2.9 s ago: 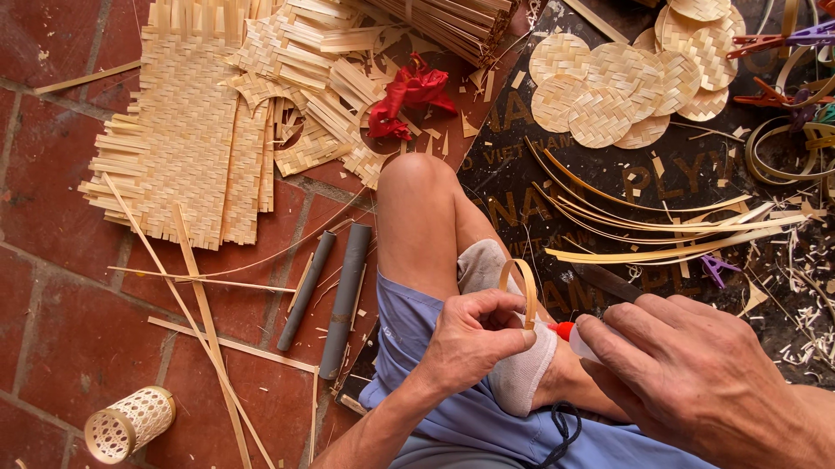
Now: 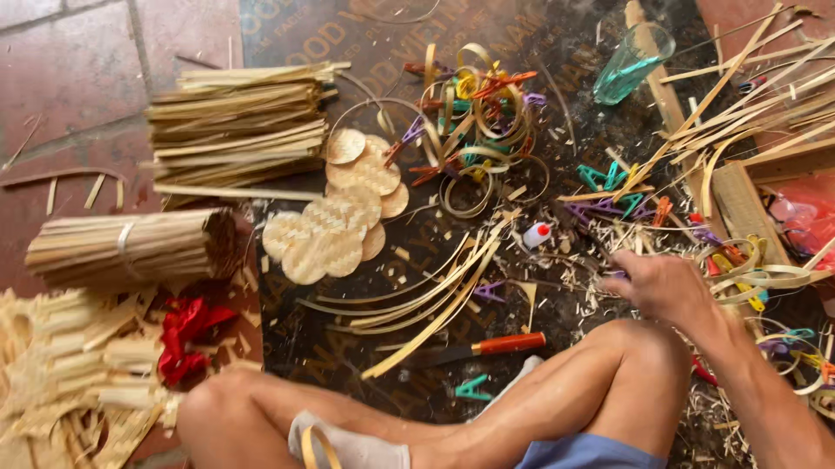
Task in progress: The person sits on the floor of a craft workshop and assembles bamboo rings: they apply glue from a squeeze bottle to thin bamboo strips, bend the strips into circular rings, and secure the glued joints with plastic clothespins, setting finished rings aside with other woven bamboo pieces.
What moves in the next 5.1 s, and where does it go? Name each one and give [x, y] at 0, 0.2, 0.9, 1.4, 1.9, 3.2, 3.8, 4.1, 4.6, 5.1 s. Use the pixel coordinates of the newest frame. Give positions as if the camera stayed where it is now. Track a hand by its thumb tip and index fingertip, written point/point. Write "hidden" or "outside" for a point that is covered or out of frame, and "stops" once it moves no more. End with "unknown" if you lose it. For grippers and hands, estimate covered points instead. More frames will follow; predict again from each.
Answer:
bamboo ring: hidden [334, 455] [344, 417] [343, 419] [344, 421] [361, 415] [354, 420] [340, 421] [354, 437] [384, 468]
purple clothespin: [616, 275] [626, 342] [378, 438] [367, 445] [367, 449] [371, 464] [373, 459] [374, 432] [381, 442] outside
purple clothespin: hidden hidden hidden hidden hidden [471, 277] [342, 406] [334, 386] [356, 381] [385, 407]
right hand: [607, 286]/[624, 270] [572, 369]/[589, 353] [399, 444]/[388, 429] [385, 452]/[374, 433] [387, 455]/[373, 433] [440, 305]/[446, 290] [338, 404]/[335, 382] [341, 405]/[304, 397] [380, 423]/[352, 389] [405, 443]/[383, 418]

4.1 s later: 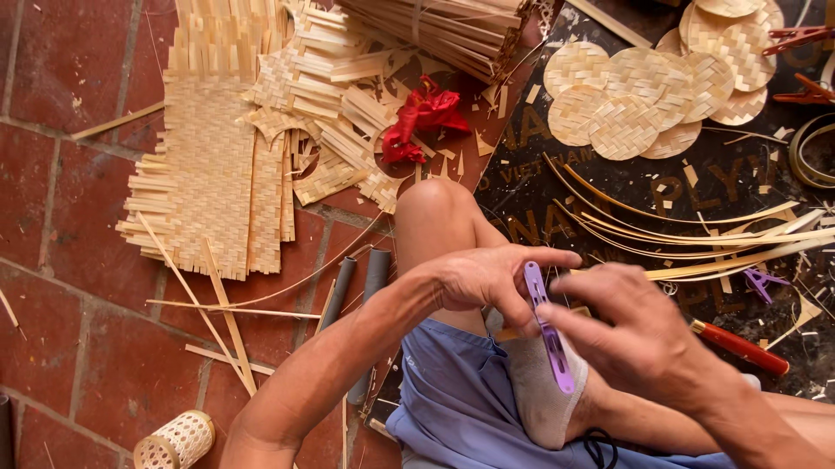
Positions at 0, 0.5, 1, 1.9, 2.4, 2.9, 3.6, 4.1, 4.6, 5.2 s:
bamboo ring: [524, 326] [579, 371] [606, 429] outside hidden hidden hidden hidden hidden hidden
thin bamboo strip for a ring: hidden [696, 291] [696, 291] [696, 291] [703, 307] [792, 270] [653, 463] [641, 446] [587, 396] [568, 402]
purple clothespin: [558, 361] [614, 401] outside outside hidden hidden hidden hidden hidden hidden
purple clothespin: [536, 289] [614, 320] [640, 372] hidden hidden hidden hidden hidden hidden hidden
left hand: [527, 336]/[578, 265] [582, 365]/[575, 350] [579, 404]/[570, 426] [508, 302]/[519, 280] [611, 260]/[604, 252] [641, 248]/[638, 242] [528, 402]/[537, 393] [445, 378]/[451, 365] [416, 353]/[424, 345] [482, 394]/[491, 388]
right hand: [566, 325]/[550, 298] [613, 378]/[619, 331] [649, 426]/[660, 394] outside unknown

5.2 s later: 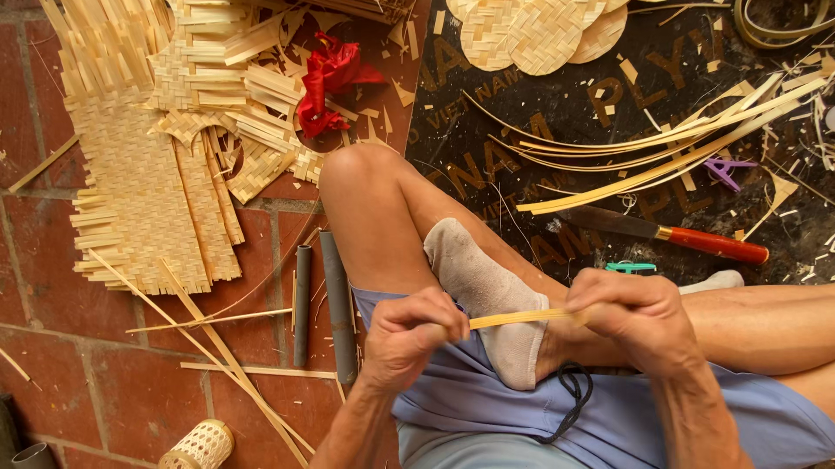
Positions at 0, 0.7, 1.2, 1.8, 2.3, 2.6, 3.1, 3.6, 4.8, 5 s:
thin bamboo strip for a ring: [515, 318] [523, 332] [523, 333] [529, 328] [526, 326] [524, 333] [504, 319] [488, 299] [480, 304] [468, 308]
left hand: [447, 332]/[454, 324] [510, 344]/[511, 337] [515, 349]/[514, 339] [512, 345]/[507, 337] [503, 357]/[506, 346] [523, 398]/[516, 381] [503, 379]/[500, 342] [487, 333]/[481, 310] [499, 346]/[497, 334] [487, 349]/[486, 334]
right hand: [586, 313]/[574, 304] [547, 340]/[539, 328] [545, 346]/[543, 339] [550, 360]/[553, 338] [538, 348]/[550, 331] [547, 365]/[557, 350] [511, 370]/[515, 348] [507, 347]/[514, 325] [503, 342]/[514, 330] [520, 347]/[533, 327]

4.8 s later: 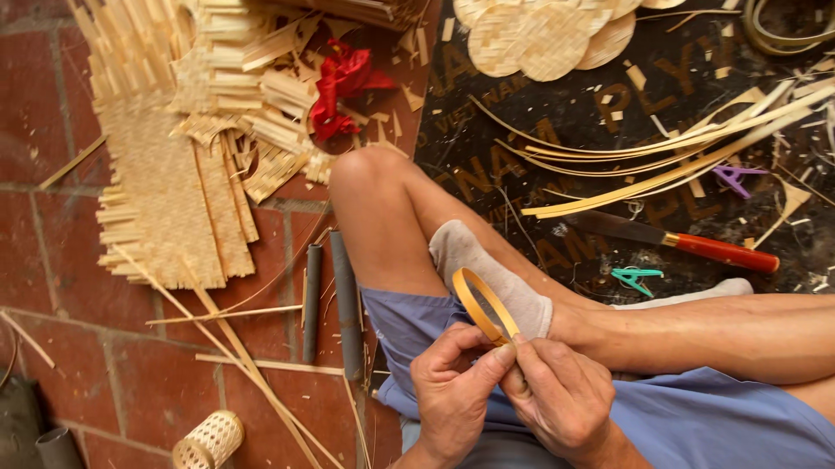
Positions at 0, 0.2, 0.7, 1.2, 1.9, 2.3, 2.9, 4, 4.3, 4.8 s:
white glue bottle with red cap: outside outside hidden hidden [739, 166] [766, 181] [586, 304] [569, 310] [560, 310] [715, 241]
thin bamboo strip for a ring: [485, 307] [475, 312] [473, 286] [481, 283] [475, 266] [479, 275] [486, 273] [493, 275] [492, 273] [483, 280]
left hand: [503, 351]/[501, 339] [491, 353]/[490, 338] [458, 308]/[458, 292] [495, 324]/[496, 302] [472, 280]/[471, 257] [483, 296]/[481, 272] [502, 315]/[505, 292] [509, 319]/[512, 295] [508, 318]/[510, 293] [493, 324]/[499, 298]
right hand: [507, 347]/[518, 335] [525, 352]/[537, 333] unknown

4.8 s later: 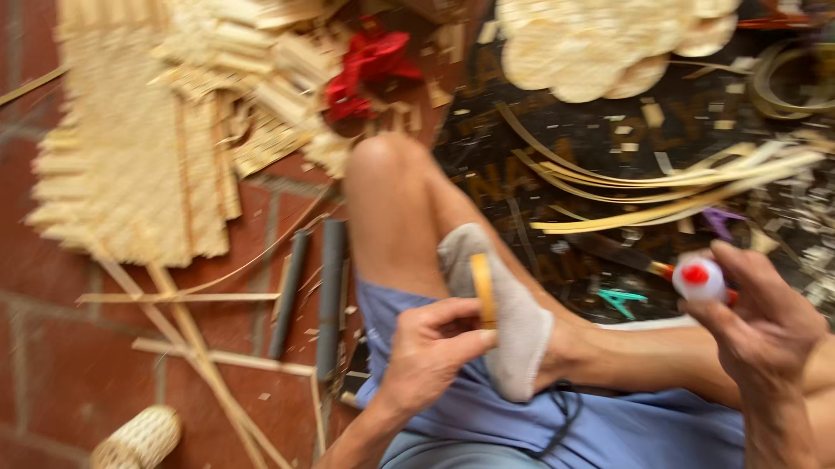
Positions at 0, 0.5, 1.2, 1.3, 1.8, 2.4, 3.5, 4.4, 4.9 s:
white glue bottle with red cap: [698, 278] [825, 215] [811, 206] stops
thin bamboo strip for a ring: [483, 292] [452, 307] [475, 296] [479, 283] [487, 276] [487, 282] [493, 269] [514, 287] [502, 273]
purple clothespin: [720, 221] [720, 221] [720, 221] [719, 215] [505, 320] [505, 320] [495, 317] [507, 325] [498, 307]
teal clothespin: [620, 301] [620, 301] [620, 301] [620, 301] [620, 301] [620, 301] [605, 284] [512, 262] [489, 251]
left hand: [490, 336]/[496, 311] [447, 341]/[453, 311] [478, 331]/[486, 305] [482, 323]/[488, 297] [483, 322]/[491, 300] [479, 325]/[489, 302] [468, 299]/[493, 272] [491, 302]/[512, 199] [485, 291]/[504, 196]
right hand: [685, 301]/[715, 253] [798, 216]/outside [702, 239]/[731, 212] [700, 228]/[720, 208] [526, 339]/[506, 311] [522, 342]/[504, 311] [624, 297]/[625, 283] [522, 252]/[529, 225] [499, 261]/[496, 213]

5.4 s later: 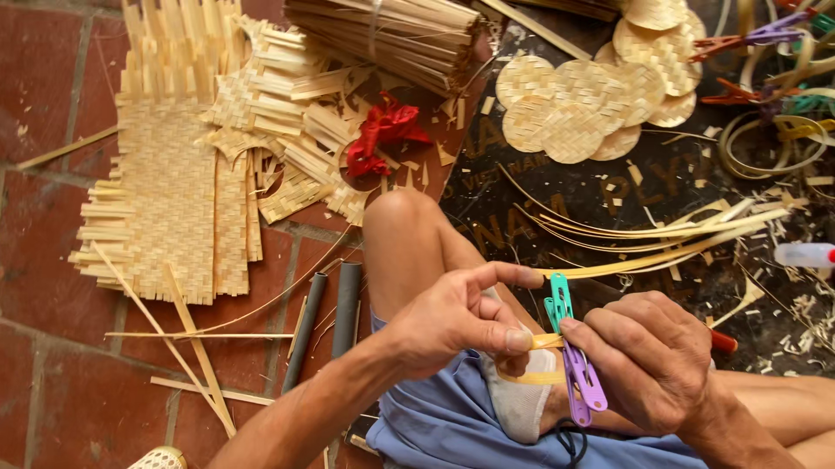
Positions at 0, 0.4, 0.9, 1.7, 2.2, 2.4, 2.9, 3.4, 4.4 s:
thin bamboo strip for a ring: [538, 360] [564, 379] outside hidden hidden hidden hidden hidden hidden
thin bamboo strip: hidden hidden hidden hidden [608, 245] [608, 234] [609, 230] [601, 290] [596, 354]
purple clothespin: [581, 382] [609, 397] outside hidden hidden hidden hidden hidden hidden
teal clothespin: [558, 302] [599, 325] hidden hidden hidden hidden hidden hidden hidden
left hand: [518, 332]/[531, 280] [537, 354]/[533, 319] [456, 307]/[470, 284] [523, 278]/[526, 268] [562, 236]/[560, 234] [562, 227]/[556, 222] [563, 225]/[558, 218] [556, 293]/[556, 285] [433, 303]/[486, 290]
right hand: [569, 360]/[576, 314] [585, 383]/[608, 339] outside unknown

